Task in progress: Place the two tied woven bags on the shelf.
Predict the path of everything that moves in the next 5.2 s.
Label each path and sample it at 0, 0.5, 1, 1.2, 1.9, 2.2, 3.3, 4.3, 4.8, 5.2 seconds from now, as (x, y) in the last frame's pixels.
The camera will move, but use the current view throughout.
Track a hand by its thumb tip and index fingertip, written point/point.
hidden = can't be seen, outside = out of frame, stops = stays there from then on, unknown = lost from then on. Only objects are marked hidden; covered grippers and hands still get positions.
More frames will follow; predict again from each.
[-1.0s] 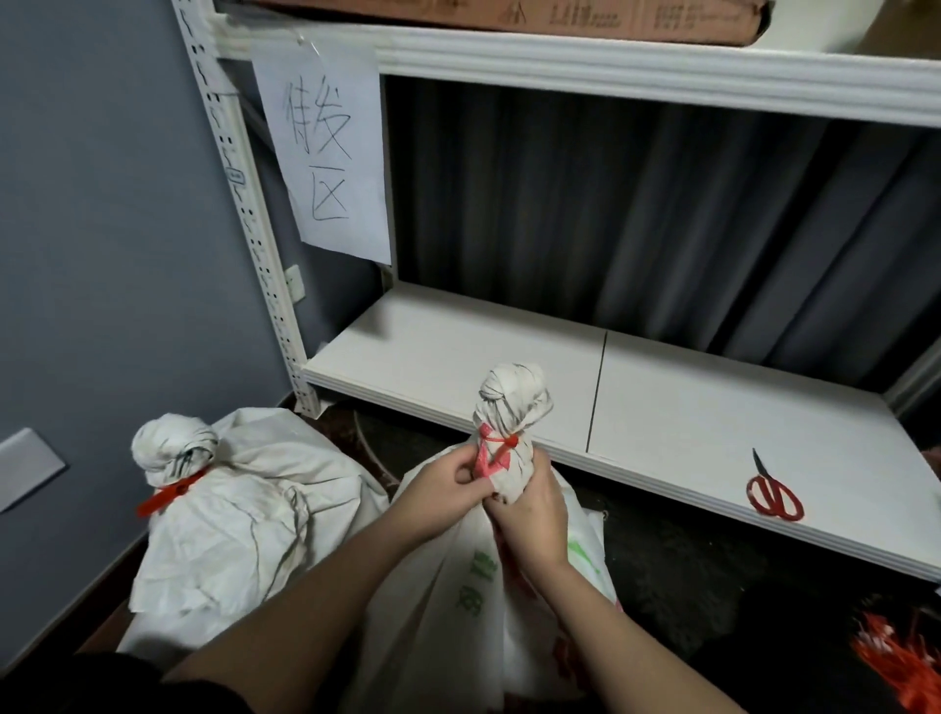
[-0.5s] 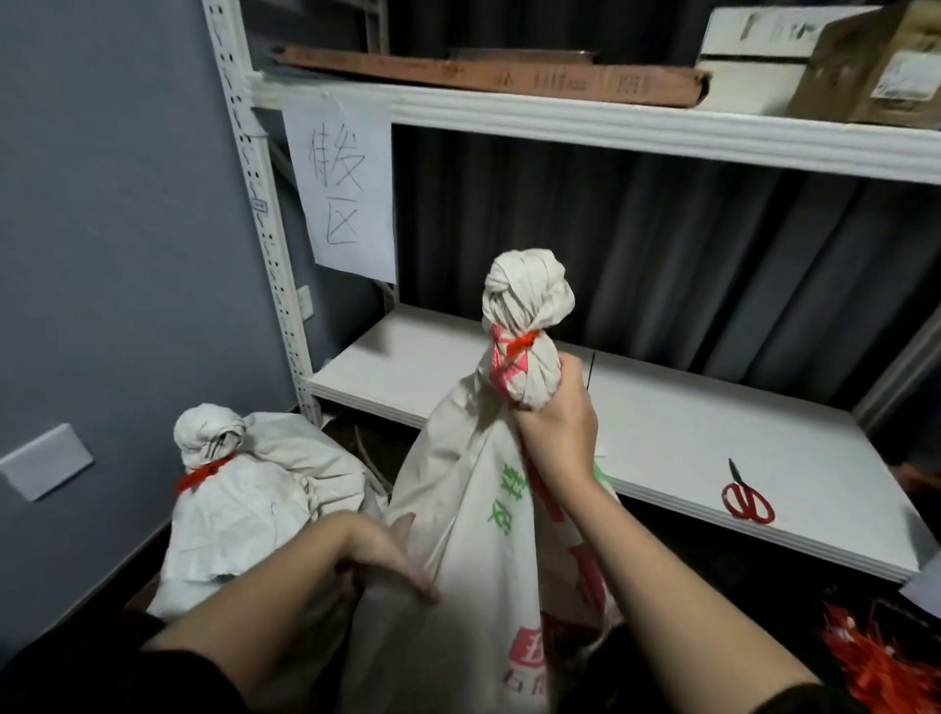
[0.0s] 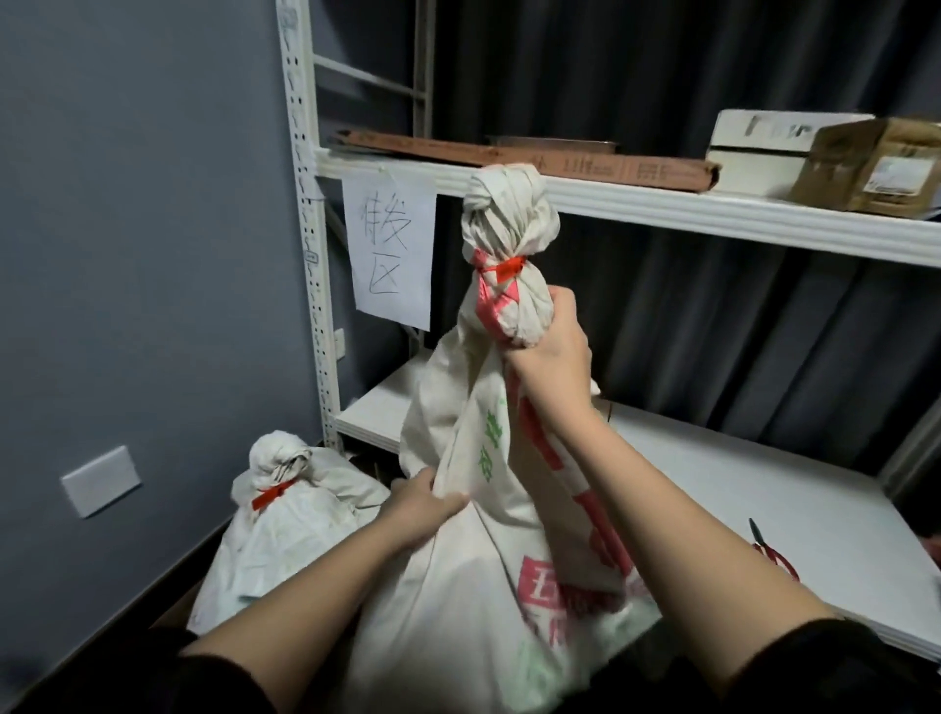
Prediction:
tied woven bag with red and green print: (497, 501) (502, 385) (475, 358) (471, 366) (475, 377) (474, 375) (448, 350) stops
mostly plain white woven bag with red tie: (287, 530) (287, 530) hidden hidden hidden hidden hidden (289, 558) (319, 522) (382, 490)
left hand: (472, 493)/(447, 476) (454, 370)/(458, 374) (438, 335)/(443, 340) (438, 341)/(439, 343) (470, 377)/(449, 340) (463, 368)/(443, 342) (452, 374)/(422, 349) (237, 559)/(260, 517) (264, 428)/(267, 437) (371, 376)/(382, 399)
right hand: (502, 327)/(529, 299) (475, 244)/(491, 211) (485, 276)/(490, 253) (477, 291)/(500, 269) (478, 311)/(515, 293) (481, 363)/(508, 350) (468, 385)/(472, 375) (265, 537)/(310, 463) (315, 430)/(356, 400) (389, 352)/(449, 313)

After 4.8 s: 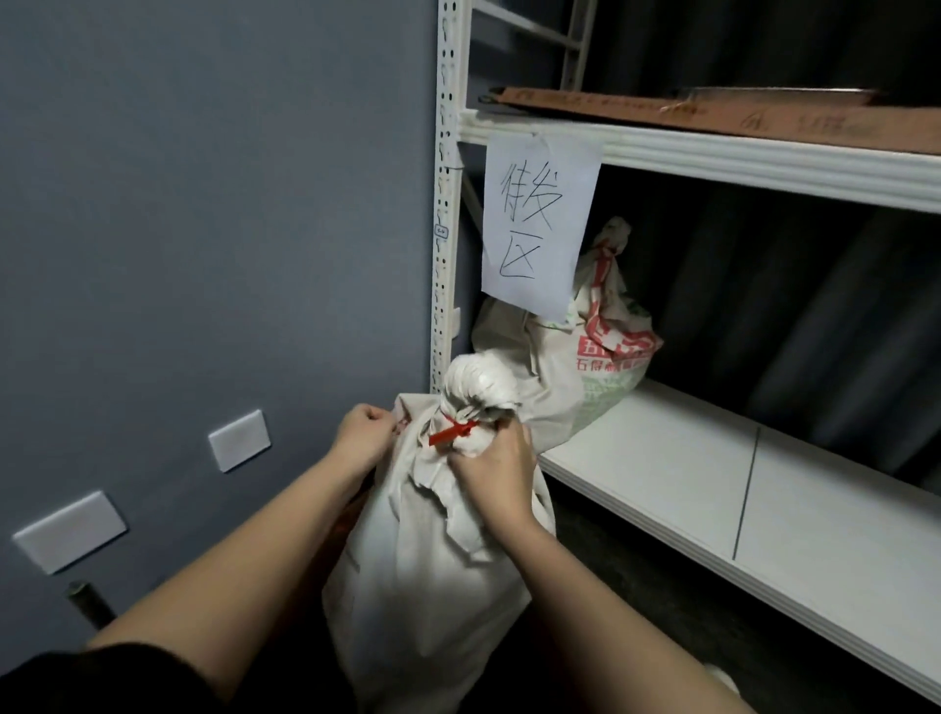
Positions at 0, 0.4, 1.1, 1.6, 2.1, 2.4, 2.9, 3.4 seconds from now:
mostly plain white woven bag with red tie: (438, 537) (525, 533) (777, 461) (724, 380) (713, 389) (710, 384) (679, 379) (694, 381)
left hand: (390, 424)/(393, 437) (520, 390)/(525, 415) (687, 402)/(644, 391) (682, 419)/(659, 406) (714, 435)/(695, 382) (702, 440)/(689, 395) (656, 398)/(657, 372) (663, 394)/(655, 371)
right hand: (446, 438)/(489, 407) (561, 373)/(639, 327) (831, 294)/(879, 265) (753, 289)/(780, 262) (708, 326)/(728, 320) (767, 329)/(832, 326) (719, 353)/(756, 361) (737, 375)/(745, 393)

